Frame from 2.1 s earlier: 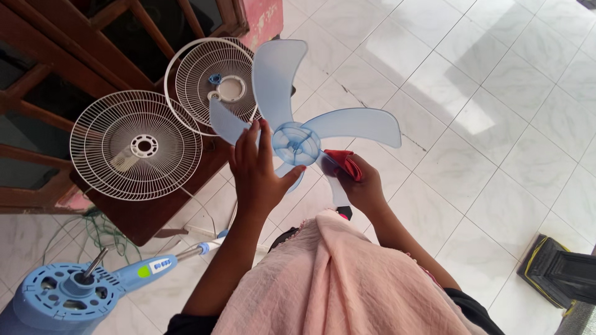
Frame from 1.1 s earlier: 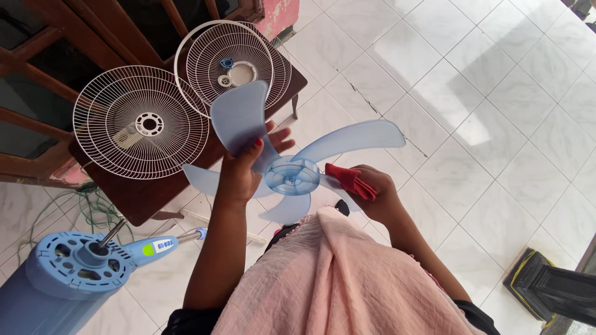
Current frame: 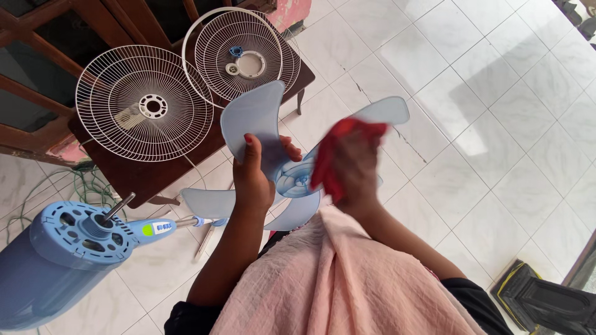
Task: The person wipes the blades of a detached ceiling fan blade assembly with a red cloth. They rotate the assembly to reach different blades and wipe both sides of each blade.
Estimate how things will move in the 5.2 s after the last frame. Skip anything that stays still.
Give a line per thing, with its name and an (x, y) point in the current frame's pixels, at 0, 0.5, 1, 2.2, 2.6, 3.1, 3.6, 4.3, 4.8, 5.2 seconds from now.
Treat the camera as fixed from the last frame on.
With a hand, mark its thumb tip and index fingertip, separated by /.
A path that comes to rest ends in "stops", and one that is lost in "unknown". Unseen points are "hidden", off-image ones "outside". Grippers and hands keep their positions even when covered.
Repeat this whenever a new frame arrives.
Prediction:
translucent blue fan blade assembly: (296, 179) (290, 176) (287, 178) (287, 170) (281, 164) (254, 172) (312, 170) (342, 191) (336, 210) (328, 216)
red cloth: (341, 154) (325, 154) (303, 178) (300, 182) (293, 182) (333, 148) (328, 183) (339, 201) (342, 210) (352, 208)
left hand: (245, 138)/(281, 141) (228, 141)/(273, 139) (228, 152)/(273, 140) (211, 146)/(261, 139) (182, 148)/(235, 135) (159, 172)/(205, 148) (243, 147)/(284, 139) (283, 160)/(321, 158) (269, 186)/(311, 179) (249, 198)/(293, 183)
right hand: (331, 171)/(332, 153) (313, 178)/(315, 160) (292, 194)/(291, 181) (295, 204)/(289, 186) (289, 203)/(282, 181) (335, 155)/(339, 139) (319, 198)/(323, 177) (332, 219)/(342, 197) (335, 225)/(343, 206) (345, 224)/(354, 203)

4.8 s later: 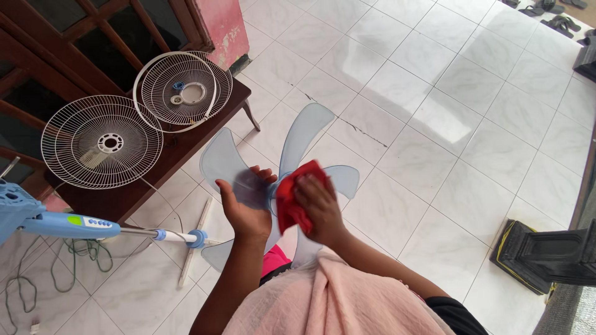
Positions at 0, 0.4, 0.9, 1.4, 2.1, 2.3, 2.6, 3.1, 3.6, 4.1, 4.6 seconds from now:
translucent blue fan blade assembly: (284, 194) (277, 199) (275, 200) (268, 191) (258, 193) (259, 194) (264, 199) (275, 204) (282, 206) stops
red cloth: (298, 195) (306, 192) (291, 195) (281, 192) (268, 210) (292, 187) (290, 186) (302, 179) (318, 170) (345, 151) (346, 143)
left hand: (215, 181)/(257, 170) (195, 194)/(239, 176) (194, 195)/(241, 177) (187, 187)/(232, 169) (168, 185)/(219, 170) (171, 184)/(223, 171) (190, 185)/(239, 177) (217, 186)/(257, 182) (216, 182)/(261, 181) (211, 181)/(257, 181) (211, 181)/(258, 178)
right hand: (296, 212)/(296, 190) (304, 208)/(304, 185) (290, 214)/(287, 190) (281, 211)/(276, 189) (274, 225)/(262, 209) (287, 200)/(289, 175) (284, 195)/(284, 173) (297, 186)/(299, 167) (309, 183)/(316, 157) (339, 164)/(346, 139) (336, 159)/(344, 133)

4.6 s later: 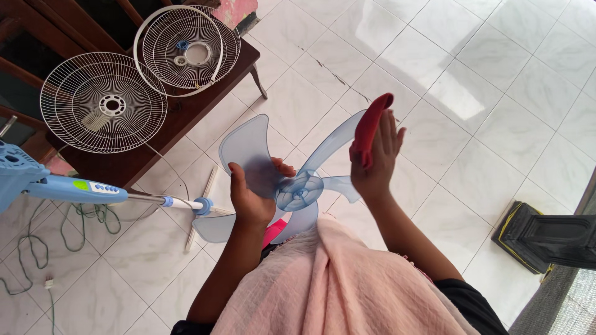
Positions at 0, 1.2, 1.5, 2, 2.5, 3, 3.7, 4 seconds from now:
translucent blue fan blade assembly: (299, 192) (305, 183) (303, 186) (303, 180) (304, 168) (293, 162) (282, 131) (300, 122)
red cloth: (370, 129) (384, 128) (301, 181) (298, 180) (345, 152) (365, 147) (337, 162) (345, 155)
left hand: (227, 164)/(275, 162) (255, 152)/(300, 144) (256, 151)/(308, 145) (267, 142)/(288, 134) (239, 130)/(264, 115) (204, 138)/(234, 122) (186, 127)/(206, 104) (223, 118)/(227, 108)
right hand: (356, 146)/(369, 119) (385, 176)/(367, 151) (294, 197)/(289, 175) (296, 202)/(289, 182) (333, 166)/(339, 146) (349, 168)/(356, 145) (357, 161)/(343, 155) (349, 157)/(349, 146)

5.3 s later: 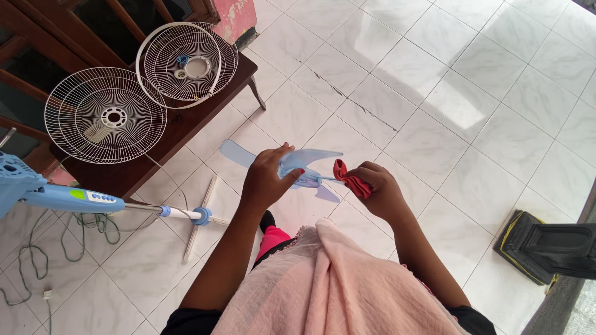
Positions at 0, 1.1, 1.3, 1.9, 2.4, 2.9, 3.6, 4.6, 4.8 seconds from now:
translucent blue fan blade assembly: (300, 175) (299, 191) (291, 181) (244, 218) (211, 229) (207, 234) (213, 242) (216, 254) (208, 256)
red cloth: (351, 180) (403, 166) (464, 155) (301, 166) (261, 188) (264, 182) (296, 169) (218, 231) (226, 242)
left hand: (302, 171)/(291, 146) (302, 169)/(309, 169) (279, 148)/(288, 149) (180, 191)/(220, 187) (137, 204)/(189, 198) (123, 207)/(192, 202) (129, 217)/(200, 206) (161, 230)/(215, 206) (152, 231)/(204, 208)
right hand: (348, 187)/(348, 177) (406, 168)/(410, 154) (456, 164)/(472, 159) (292, 188)/(284, 167) (257, 213)/(245, 197) (257, 197)/(253, 178) (273, 191)/(275, 166) (221, 259)/(204, 240) (235, 264)/(217, 252)

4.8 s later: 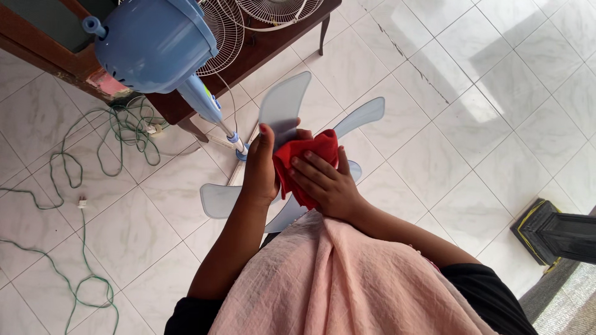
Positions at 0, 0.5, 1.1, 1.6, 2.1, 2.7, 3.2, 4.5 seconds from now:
translucent blue fan blade assembly: (298, 167) (295, 124) (298, 151) (320, 124) (306, 90) (315, 85) (319, 76) (299, 71)
red cloth: (303, 164) (314, 150) (381, 141) (384, 131) (310, 171) (312, 157) (309, 137) (299, 136)
left hand: (258, 126)/(294, 122) (205, 113)/(261, 88) (256, 94)/(287, 107) (280, 117)/(268, 109) (272, 113)/(301, 101) (269, 119)/(314, 107) (277, 124)/(311, 109) (237, 135)/(297, 107)
right hand: (305, 187)/(295, 170) (316, 176)/(304, 154) (433, 135)/(390, 136) (382, 143)/(383, 136) (320, 196)/(310, 172) (313, 176)/(307, 144) (309, 155)/(304, 123) (298, 163)/(289, 128)

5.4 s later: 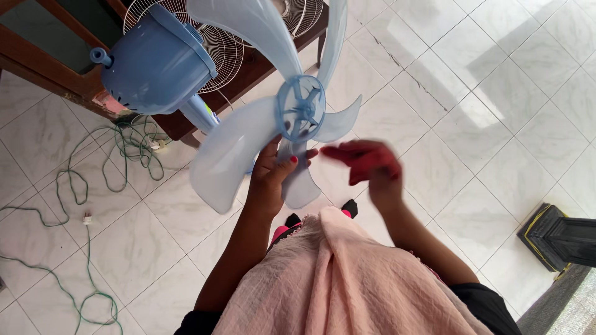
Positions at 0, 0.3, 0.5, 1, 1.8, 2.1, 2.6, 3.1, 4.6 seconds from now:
translucent blue fan blade assembly: (301, 109) (312, 122) (317, 128) (308, 131) (313, 128) (312, 129) (310, 133) (300, 133) (304, 131)
red cloth: (366, 160) (411, 121) (380, 117) (336, 123) (343, 117) (369, 122) (336, 135) (322, 134) (347, 127)
left hand: (291, 162)/(290, 131) (307, 170)/(308, 148) (310, 167)/(315, 155) (300, 169)/(302, 159) (302, 175)/(300, 157) (301, 175)/(297, 154) (304, 177)/(298, 151) (298, 178)/(291, 148) (301, 171)/(295, 145)
right hand: (364, 159)/(352, 153) (436, 121)/(421, 109) (380, 129)/(391, 107) (328, 131)/(324, 115) (331, 119)/(337, 121) (351, 118)/(363, 110) (334, 141)/(327, 116) (326, 138)/(319, 105) (346, 143)/(345, 111)

